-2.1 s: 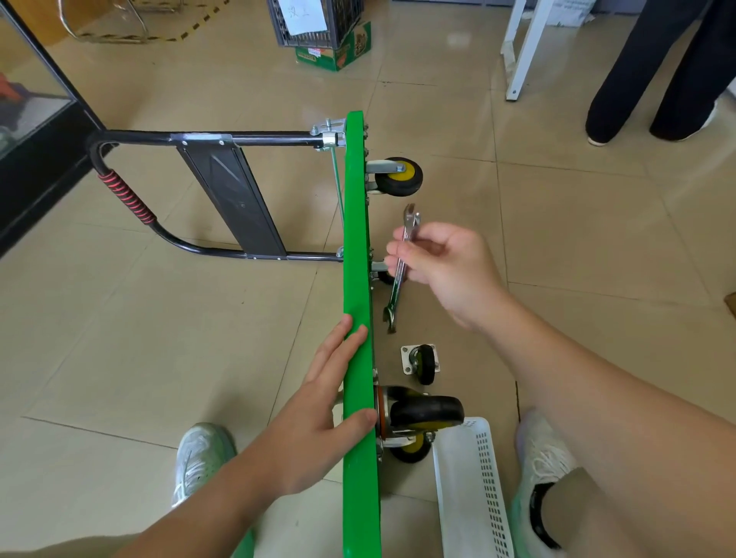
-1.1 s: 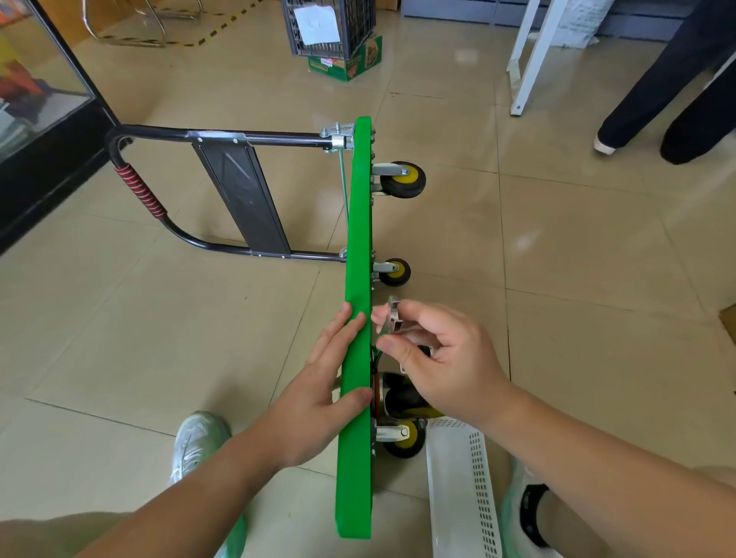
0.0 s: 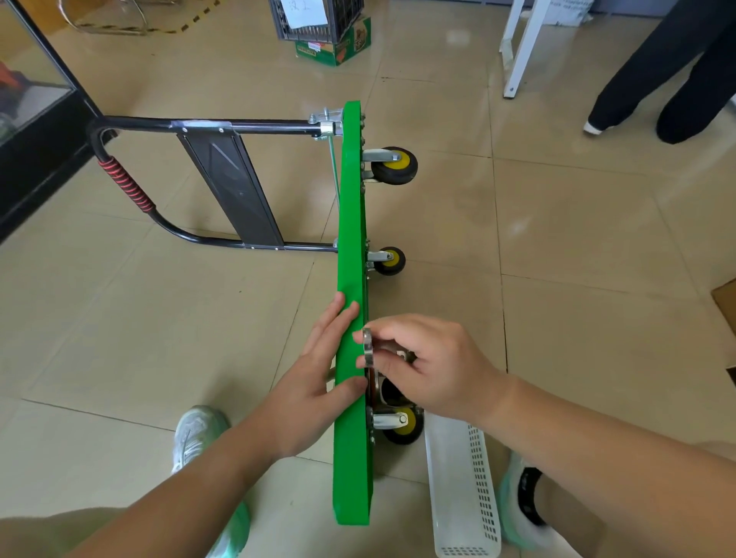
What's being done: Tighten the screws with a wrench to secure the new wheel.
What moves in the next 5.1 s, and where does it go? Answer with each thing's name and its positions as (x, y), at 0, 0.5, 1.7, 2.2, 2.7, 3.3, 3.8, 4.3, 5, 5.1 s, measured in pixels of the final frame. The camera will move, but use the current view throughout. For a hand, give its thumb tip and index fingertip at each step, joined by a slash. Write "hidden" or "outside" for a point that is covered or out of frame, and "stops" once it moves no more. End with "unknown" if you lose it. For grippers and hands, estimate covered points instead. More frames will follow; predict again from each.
silver open-end wrench: (369, 354) (370, 287) (386, 288) (378, 316) (377, 305) (372, 287) (369, 289) (368, 293) (385, 304) (380, 306)
right hand: (370, 344)/(366, 328) (364, 270)/(362, 261) (382, 268)/(384, 266) (367, 326)/(372, 301) (363, 308)/(367, 292) (363, 270)/(367, 266) (360, 264)/(363, 268) (359, 265)/(361, 270) (382, 292)/(384, 283) (377, 294)/(379, 286)

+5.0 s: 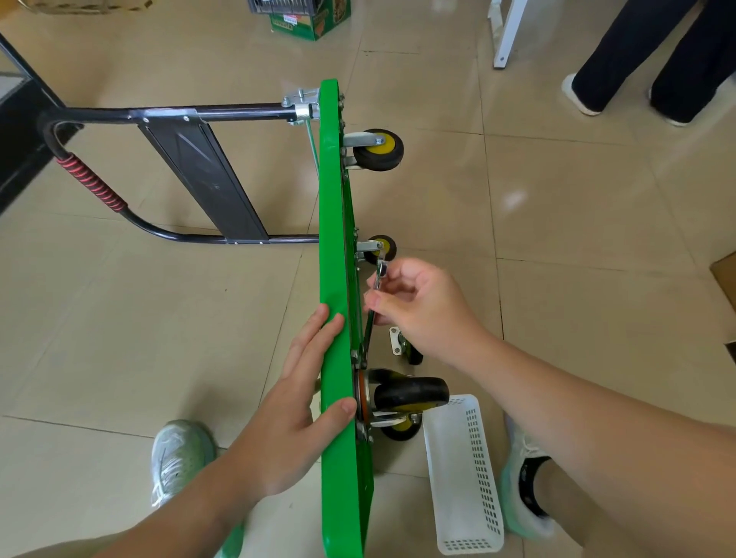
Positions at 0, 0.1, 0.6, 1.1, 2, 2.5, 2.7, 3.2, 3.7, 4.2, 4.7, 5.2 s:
silver open-end wrench: (373, 311) (368, 313) (359, 309) (371, 316) (361, 309) (360, 310) (366, 329) (368, 288) (361, 311) (359, 313) (358, 331) (374, 299)
left hand: (358, 397)/(344, 317) (358, 398)/(344, 317) (355, 396)/(347, 314) (348, 372)/(350, 318) stops
right hand: (368, 297)/(370, 287) (363, 299)/(365, 290) (351, 292)/(354, 288) (367, 296)/(369, 299) (353, 297)/(358, 287) (354, 291)/(356, 291) (358, 311)/(362, 318) (362, 270)/(362, 261) (355, 301)/(354, 289) (353, 298)/(355, 291) (349, 311)/(349, 319) (373, 282)/(374, 273)

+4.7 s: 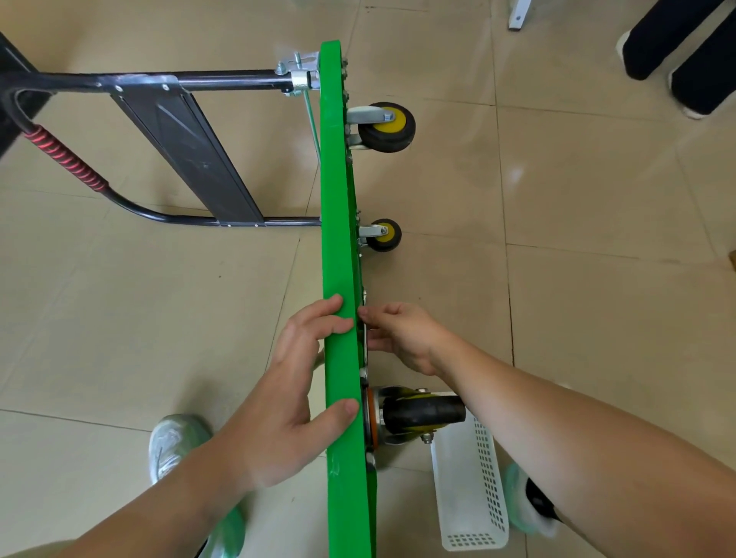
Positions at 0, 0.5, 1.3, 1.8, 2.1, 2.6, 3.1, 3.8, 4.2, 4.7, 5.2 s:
silver open-end wrench: (365, 334) (385, 306) (364, 319) (382, 305) (376, 308) (365, 317) (363, 338) (370, 316) (367, 317) (377, 326) (377, 315)
right hand: (355, 313)/(354, 319) (384, 287)/(385, 277) (358, 299)/(359, 296) (380, 279)/(380, 283) (371, 294)/(370, 285) (358, 314)/(360, 300) (354, 318)/(354, 324) (366, 309)/(366, 297) (362, 301)/(363, 293) (376, 300)/(376, 304) (372, 299)/(374, 290)

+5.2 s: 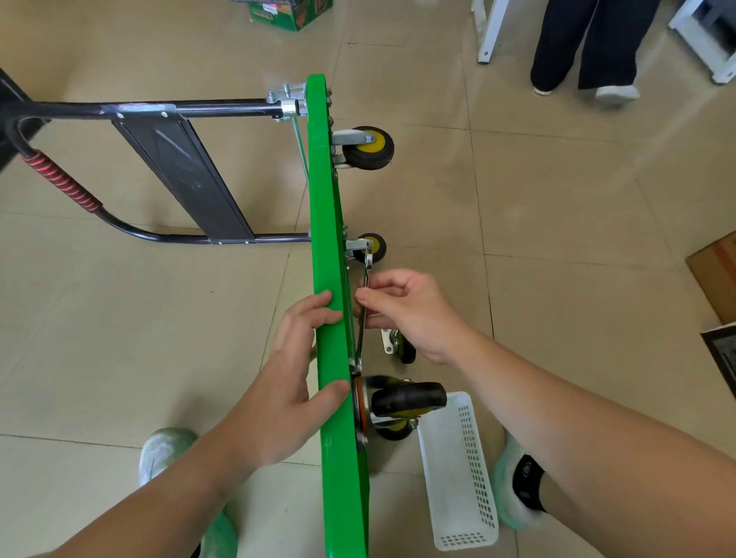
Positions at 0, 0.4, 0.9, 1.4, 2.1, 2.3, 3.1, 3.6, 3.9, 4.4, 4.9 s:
silver open-end wrench: (363, 311) (352, 313) (355, 330) (370, 294) (362, 310) (359, 310) (357, 338) (360, 311) (350, 312) (354, 313) (352, 329)
right hand: (358, 296)/(360, 288) (346, 301)/(349, 293) (346, 311)/(348, 318) (368, 269)/(368, 269) (355, 310)/(357, 295) (355, 304)/(357, 291) (349, 317)/(348, 323) (353, 299)/(355, 289) (344, 303)/(346, 290) (347, 303)/(349, 296) (344, 307)/(346, 313)

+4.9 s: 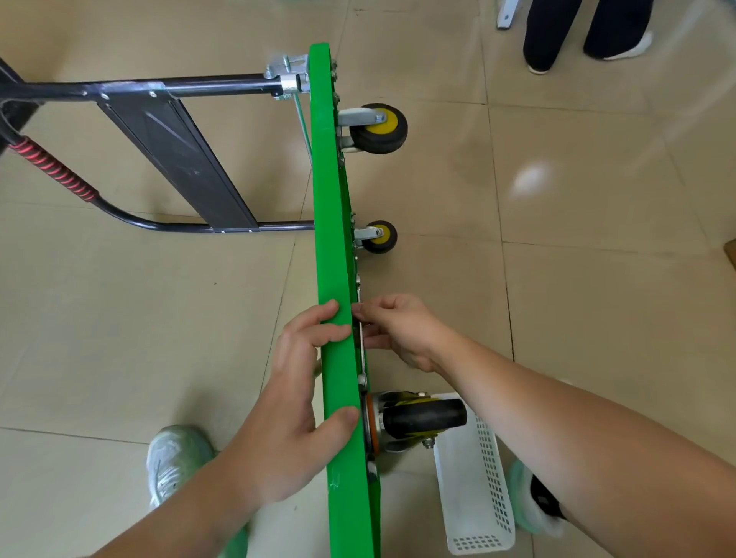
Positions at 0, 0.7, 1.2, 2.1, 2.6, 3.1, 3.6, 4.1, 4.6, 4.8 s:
silver open-end wrench: (361, 334) (367, 311) (358, 326) (361, 325) (361, 321) (388, 285) (400, 427) (385, 455) (370, 384) (379, 386)
left hand: (352, 407)/(353, 333) (355, 407)/(357, 340) (351, 405)/(352, 337) (351, 406)/(358, 343) (351, 404)/(355, 338) (353, 407)/(356, 335) (346, 425)/(339, 362) (344, 461)/(337, 391) (347, 456)/(343, 389) (352, 459)/(344, 394)
right hand: (352, 309)/(355, 316) (357, 294)/(357, 285) (350, 321)/(353, 307) (347, 297)/(352, 297) (352, 295)/(353, 300) (386, 259)/(385, 264) (396, 405)/(396, 401) (374, 442)/(368, 446) (358, 368)/(357, 358) (371, 357)/(368, 349)

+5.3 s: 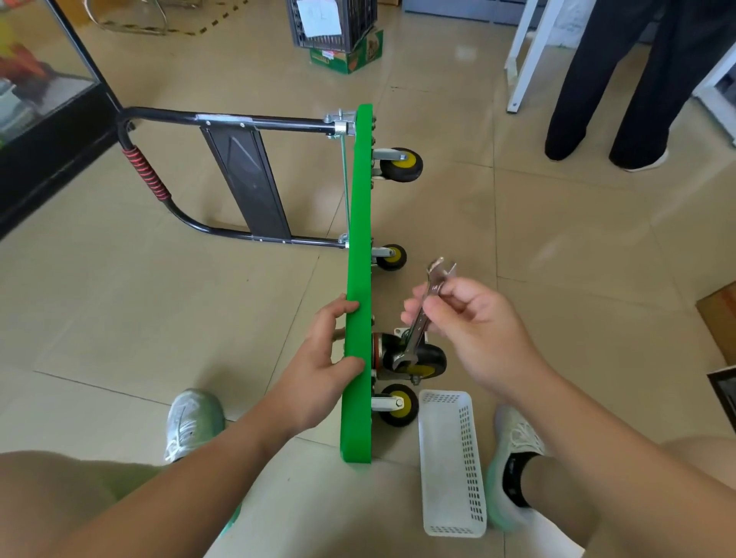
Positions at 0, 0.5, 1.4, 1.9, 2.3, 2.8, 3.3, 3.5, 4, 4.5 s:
silver open-end wrench: (423, 314) (449, 411) (402, 458) (389, 440) (381, 439) (388, 445) (399, 453) (385, 442) (392, 454) (408, 464)
right hand: (425, 304)/(413, 298) (462, 406)/(442, 411) (415, 511)/(387, 474) (388, 456)/(371, 445) (381, 449)/(359, 445) (371, 434)/(368, 444) (395, 475)/(385, 463) (383, 466)/(367, 455) (382, 454)/(378, 468) (398, 475)/(394, 480)

